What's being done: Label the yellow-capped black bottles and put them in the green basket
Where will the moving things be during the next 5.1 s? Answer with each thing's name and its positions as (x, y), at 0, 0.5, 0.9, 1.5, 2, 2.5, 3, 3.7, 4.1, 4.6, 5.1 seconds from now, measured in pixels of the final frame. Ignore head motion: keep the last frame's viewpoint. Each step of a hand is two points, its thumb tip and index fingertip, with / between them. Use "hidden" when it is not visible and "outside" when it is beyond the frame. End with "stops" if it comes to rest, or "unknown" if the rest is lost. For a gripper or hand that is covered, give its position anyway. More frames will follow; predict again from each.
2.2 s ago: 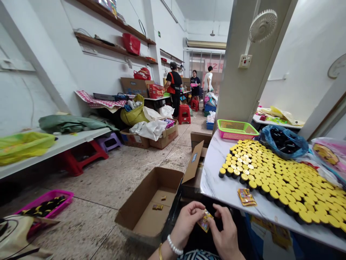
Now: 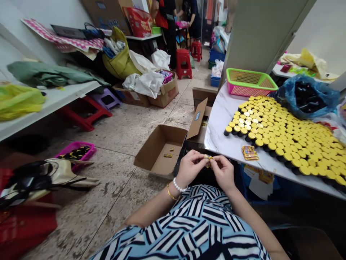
yellow printed label sleeve: (209, 160) (201, 159) (201, 148) (213, 134) (214, 136) (222, 142) (225, 146) (219, 153) (220, 153) (215, 148) (219, 151)
yellow-capped black bottle: (228, 131) (228, 131) (227, 132) (223, 132) (221, 137) (225, 142) (228, 148) (221, 154) (222, 154) (217, 149) (220, 152)
left hand: (207, 159)/(208, 158) (203, 159)/(202, 160) (200, 146)/(203, 147) (210, 134)/(211, 134) (213, 133)/(214, 135) (216, 141)/(216, 133) (225, 146)/(225, 144) (225, 157)/(226, 150) (224, 158)/(224, 151) (221, 153)/(218, 150) (219, 144)/(219, 152)
right hand: (212, 160)/(211, 161) (207, 156)/(206, 157) (232, 131)/(229, 129) (227, 134)/(228, 126) (222, 139)/(225, 133) (227, 148)/(230, 139) (230, 154)/(232, 145) (226, 156)/(226, 152) (224, 157)/(224, 153) (220, 157)/(221, 151) (223, 154)/(223, 149)

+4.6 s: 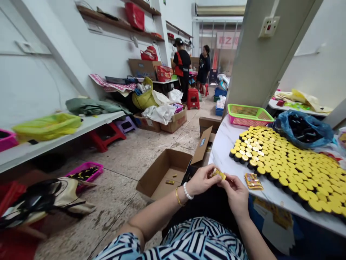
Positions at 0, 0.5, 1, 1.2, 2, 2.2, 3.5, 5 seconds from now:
yellow printed label sleeve: (218, 173) (221, 176) (220, 179) (218, 180) hidden hidden hidden hidden
yellow-capped black bottle: (220, 175) (223, 178) (221, 181) (218, 182) hidden hidden hidden hidden
yellow printed label sleeve: hidden hidden hidden hidden (252, 179) (252, 184) (227, 183) (211, 172)
left hand: (223, 178)/(221, 175) (221, 169)/(222, 177) (221, 171)/(220, 180) (218, 171)/(217, 181) (212, 170)/(212, 169) (252, 177)/(254, 176) (218, 176)/(221, 180) (211, 173)/(212, 174)
right hand: (223, 182)/(224, 177) (225, 179)/(226, 174) (223, 183)/(224, 176) (220, 183)/(219, 179) (259, 170)/(264, 172) (259, 177)/(259, 178) (230, 179)/(225, 188) (254, 165)/(256, 165)

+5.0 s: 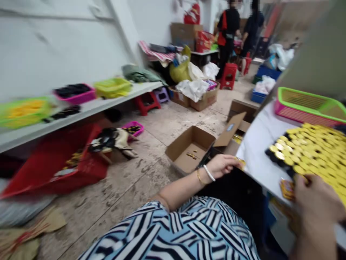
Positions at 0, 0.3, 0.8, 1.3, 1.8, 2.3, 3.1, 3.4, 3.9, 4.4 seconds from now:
yellow printed label sleeve: (240, 163) (245, 157) (252, 158) (257, 162) (256, 166) (259, 169) (256, 176) (261, 175) (257, 174) (256, 177)
yellow-capped black bottle: hidden (301, 181) (299, 176) (270, 170) (267, 171) (268, 173) (260, 178) (265, 177) (261, 175) (260, 180)
left hand: (242, 165)/(241, 166) (245, 158)/(244, 158) (253, 161)/(251, 159) (258, 163)/(256, 162) (259, 164)/(256, 166) (259, 164)/(263, 164) (264, 178)/(264, 176) (268, 183)/(271, 173) (265, 184)/(266, 174) (267, 183)/(266, 180)
right hand: (304, 174)/(305, 175) (291, 174)/(309, 185) (302, 184)/(312, 172) (275, 171)/(273, 166) (269, 173)/(272, 167) (272, 180)/(277, 171) (264, 185)/(268, 175) (267, 186)/(273, 177) (265, 182)/(267, 176) (260, 189)/(269, 182)

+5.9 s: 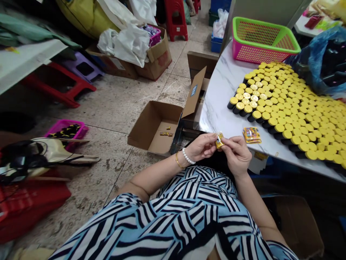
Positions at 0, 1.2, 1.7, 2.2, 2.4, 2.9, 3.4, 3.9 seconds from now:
yellow printed label sleeve: (219, 142) (185, 147) hidden hidden hidden hidden hidden hidden
yellow-capped black bottle: (220, 144) (187, 148) hidden hidden hidden hidden hidden hidden
yellow printed label sleeve: hidden hidden (249, 133) (248, 130) (249, 127) (232, 132) (227, 138) (223, 136)
left hand: (220, 136)/(223, 141) (183, 146)/(184, 145) unknown
right hand: (224, 146)/(226, 137) (203, 162)/(198, 151) (255, 133)/(257, 129) (252, 129)/(255, 123) (250, 128)/(250, 128) (240, 136)/(243, 129) (231, 137)/(225, 146) (223, 140)/(221, 149)

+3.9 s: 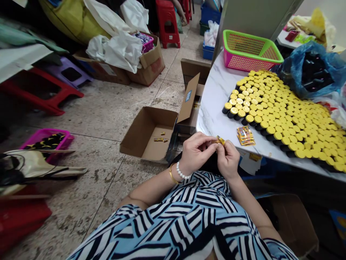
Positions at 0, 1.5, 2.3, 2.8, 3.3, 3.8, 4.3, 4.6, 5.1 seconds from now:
yellow printed label sleeve: (221, 141) (210, 140) (224, 125) (224, 129) (222, 142) (216, 149) (211, 151) (210, 158) (208, 152)
yellow-capped black bottle: hidden (248, 121) (234, 128) (232, 131) (224, 143) (218, 149) (214, 153) (212, 160) (211, 155)
left hand: (217, 144)/(218, 139) (210, 138)/(210, 137) (226, 123)/(224, 124) (224, 126)/(224, 129) (221, 148)/(221, 134) (222, 156)/(222, 145) (214, 155)/(213, 151) (209, 149)/(211, 156) (208, 147)/(209, 155)
right hand: (220, 145)/(219, 153) (245, 117)/(253, 120) (239, 128)/(241, 124) (233, 134)/(240, 127) (225, 150)/(232, 140) (221, 152)/(224, 145) (215, 158)/(217, 149) (213, 161)/(212, 154) (214, 158)/(213, 152)

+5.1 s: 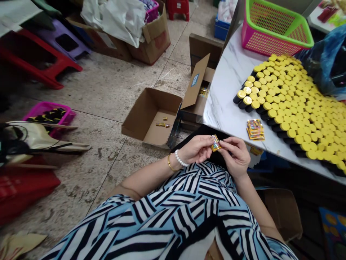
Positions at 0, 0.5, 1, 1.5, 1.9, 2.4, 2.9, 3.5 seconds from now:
yellow printed label sleeve: (215, 143) (176, 124) hidden hidden hidden hidden hidden hidden
yellow-capped black bottle: (216, 145) (177, 125) (165, 127) stops
yellow printed label sleeve: hidden hidden (253, 125) (250, 122) (254, 119) (231, 135) (224, 138) (217, 141)
yellow printed label sleeve: hidden hidden hidden hidden hidden (236, 132) (229, 131) (227, 130)
left hand: (217, 138)/(215, 145) (179, 121)/(178, 128) (214, 110)/(214, 109) (250, 117)/(245, 117) (253, 115)/(247, 117) (229, 133)/(227, 131) (222, 136)/(223, 134) (218, 143)/(215, 140)
right hand: (221, 150)/(221, 143) (250, 135)/(253, 125) (260, 125)/(258, 124) (254, 123)/(253, 122) (257, 121)/(257, 120) (233, 137)/(227, 139) (228, 139)/(222, 138) (218, 144)/(215, 143)

